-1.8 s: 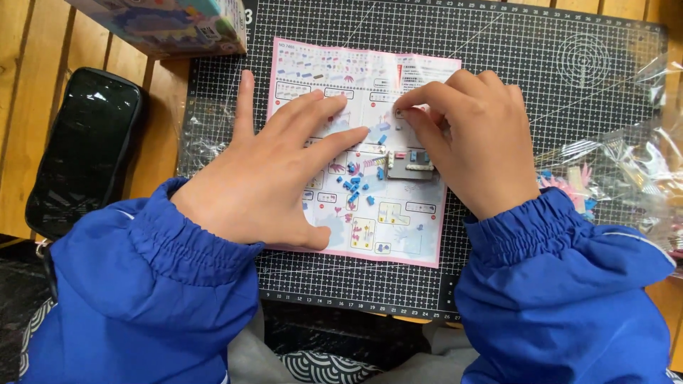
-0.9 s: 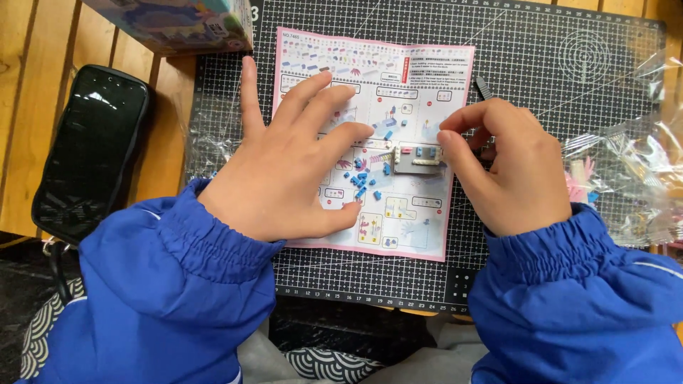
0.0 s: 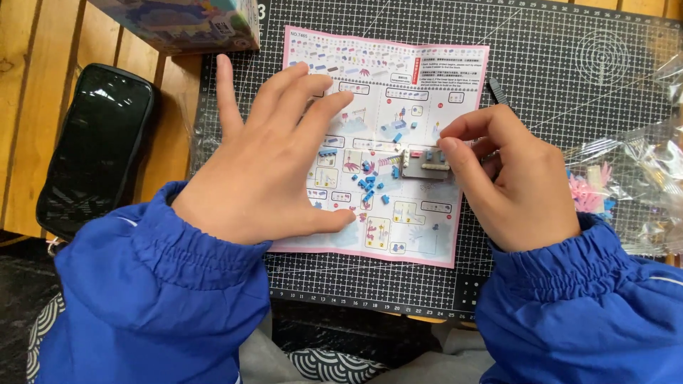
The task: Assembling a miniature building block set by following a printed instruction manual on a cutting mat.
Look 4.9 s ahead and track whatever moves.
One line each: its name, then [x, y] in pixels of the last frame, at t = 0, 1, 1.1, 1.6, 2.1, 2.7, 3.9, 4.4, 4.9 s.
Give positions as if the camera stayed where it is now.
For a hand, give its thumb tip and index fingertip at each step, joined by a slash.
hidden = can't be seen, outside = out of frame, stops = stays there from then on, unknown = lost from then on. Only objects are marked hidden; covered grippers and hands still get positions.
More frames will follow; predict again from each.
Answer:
tiny orange piece: hidden hidden hidden [526, 217] [486, 222] hidden [462, 228] stops
left hand: [350, 224]/[346, 99] [355, 187]/[352, 122] [355, 188]/[352, 122] [362, 189]/[360, 122] [322, 203]/[305, 109] [322, 208]/[306, 112] [322, 210]/[321, 119] [323, 209]/[324, 126] [322, 209]/[324, 129]
right hand: [449, 147]/[451, 139] [483, 140]/[481, 137] [500, 144]/[494, 141] [551, 227]/[551, 225] [492, 228]/[496, 218] [479, 226]/[484, 220] [469, 229]/[473, 228] stops

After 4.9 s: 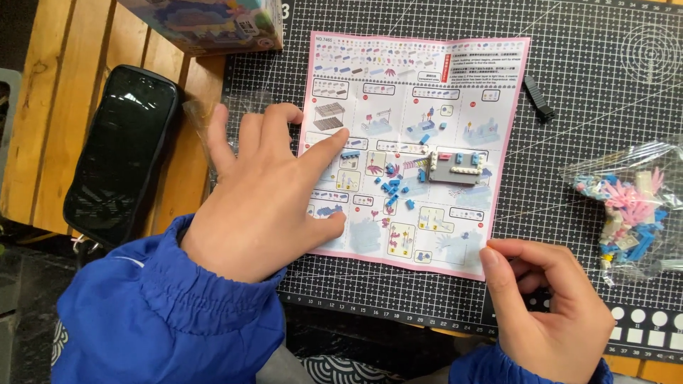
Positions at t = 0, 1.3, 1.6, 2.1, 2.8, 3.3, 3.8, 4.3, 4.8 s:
gray baseplate block assembly: [455, 166] [460, 168] [462, 169] [459, 171] [371, 122] [380, 157] [361, 166] [349, 163] [353, 166]
tiny orange piece: [486, 244] [484, 249] [483, 249] hidden hidden hidden hidden [425, 161] [425, 161]
left hand: [338, 221]/[341, 138] [426, 208]/[428, 159] [429, 198]/[434, 162] [441, 184]/[427, 167] [346, 145]/[336, 111] [354, 169]/[354, 135] [338, 180]/[335, 149] [326, 179]/[325, 149] [329, 185]/[328, 151]
right hand: [494, 248]/[497, 244] [490, 252]/[493, 246] [487, 255]/[491, 246] [482, 258]/[484, 248] [461, 166]/[479, 170] [439, 178]/[448, 168] [432, 178]/[431, 160] [430, 185]/[428, 172] [430, 181]/[448, 133]

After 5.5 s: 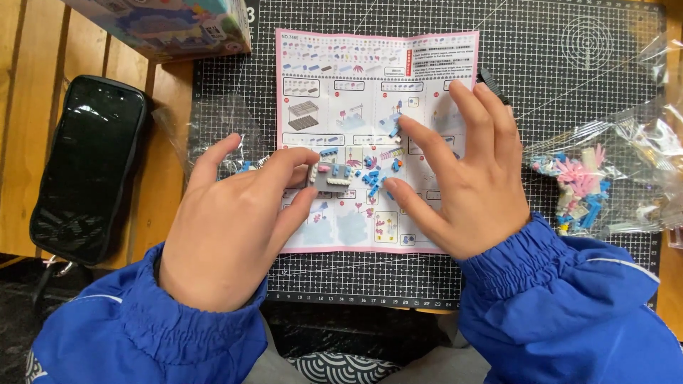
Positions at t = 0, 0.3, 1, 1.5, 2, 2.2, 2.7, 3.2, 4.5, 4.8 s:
gray baseplate block assembly: [332, 176] [332, 176] [332, 176] [332, 176] [332, 177] [331, 176] [329, 176] [332, 177] [341, 178] [356, 194]
long blue brick: [382, 140] [377, 143] [368, 156] stops
left hand: [310, 194]/[309, 163] [310, 195]/[309, 164] [312, 194]/[309, 163] [313, 193]/[308, 163] [310, 192]/[308, 166] [310, 194]/[307, 166] [309, 192]/[304, 168] [311, 194]/[308, 165] [322, 202]/[316, 163] [329, 213]/[334, 176]
right hand: [390, 179]/[405, 123] [384, 191]/[389, 139] [375, 202]/[380, 155] [375, 207]/[375, 163] [373, 207]/[375, 163] [376, 204]/[376, 163] [399, 171]/[397, 166] [388, 168]/[398, 165] [397, 172]/[409, 162] [397, 177]/[407, 165]

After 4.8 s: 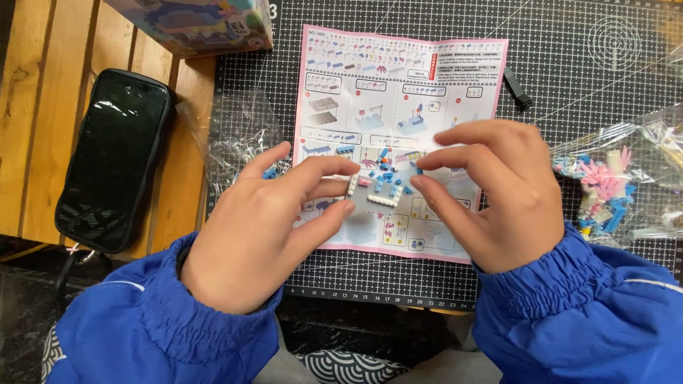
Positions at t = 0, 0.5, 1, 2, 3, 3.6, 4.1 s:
gray baseplate block assembly: [376, 191] [371, 196] [343, 191] [349, 176] [371, 177] [381, 189] [362, 182]
small blue brick: [418, 171] [416, 175] hidden hidden [383, 218] hidden hidden
left hand: [349, 209]/[354, 173] [346, 201]/[364, 174] [333, 181]/[365, 167] [338, 174]/[329, 125] [364, 193]/[369, 162] [372, 216]/[380, 170] [351, 205]/[363, 165]
right hand: [417, 175]/[428, 163] [421, 178]/[420, 170] [405, 201]/[402, 193] [395, 216]/[393, 207] [392, 223]/[392, 213] [396, 223]/[399, 215] [422, 220]/[429, 205]

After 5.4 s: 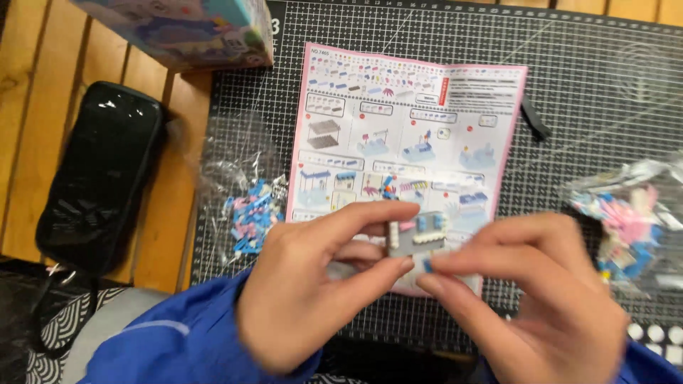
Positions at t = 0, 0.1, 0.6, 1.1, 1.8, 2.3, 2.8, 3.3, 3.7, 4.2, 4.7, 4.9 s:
gray baseplate block assembly: [416, 233] [425, 247] [418, 249] [431, 243] [422, 228] [445, 237] [468, 268] [445, 327] [452, 320] [451, 321] [442, 305] [432, 333]
small blue brick: [428, 266] [412, 269] [416, 252] [409, 259] [402, 247] hidden hidden hidden hidden hidden hidden hidden
left hand: [403, 266]/[414, 214] [401, 279]/[425, 226] [405, 281]/[420, 226] [412, 281]/[421, 228] [400, 260]/[415, 207] [430, 265]/[434, 215] [442, 288]/[467, 262] [425, 351]/[450, 338] [425, 343]/[448, 334] [424, 338]/[446, 323] [420, 312]/[437, 309] [418, 342]/[424, 342]
right hand: [428, 275]/[445, 254] [415, 283]/[431, 258] [415, 261]/[432, 251] [417, 270]/[427, 255] [409, 250]/[414, 235] [476, 250]/[480, 245] [472, 282]/[483, 261] [454, 337]/[471, 327] [463, 319]/[466, 303] [457, 326]/[468, 309] [444, 321]/[452, 304] [435, 354]/[452, 334]

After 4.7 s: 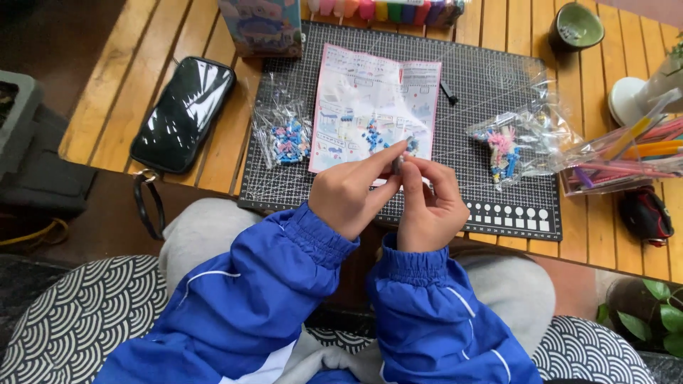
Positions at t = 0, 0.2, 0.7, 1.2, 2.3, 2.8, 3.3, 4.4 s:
gray baseplate block assembly: [404, 155] [400, 147] [407, 133] [430, 44] [402, 50] [404, 49] [404, 50] [409, 58]
left hand: [393, 171]/[402, 147] [394, 166]/[397, 138] [407, 161]/[411, 123] [426, 81]/[428, 41] [400, 71]/[399, 41] [402, 70]/[403, 37] [399, 68]/[405, 37] [397, 77]/[410, 56]
right hand: [406, 160]/[409, 157] [402, 160]/[409, 150] [406, 146]/[407, 143] [422, 60]/[422, 59] [400, 67]/[407, 58] [398, 66]/[407, 60] [401, 68]/[408, 62] [408, 85]/[413, 81]

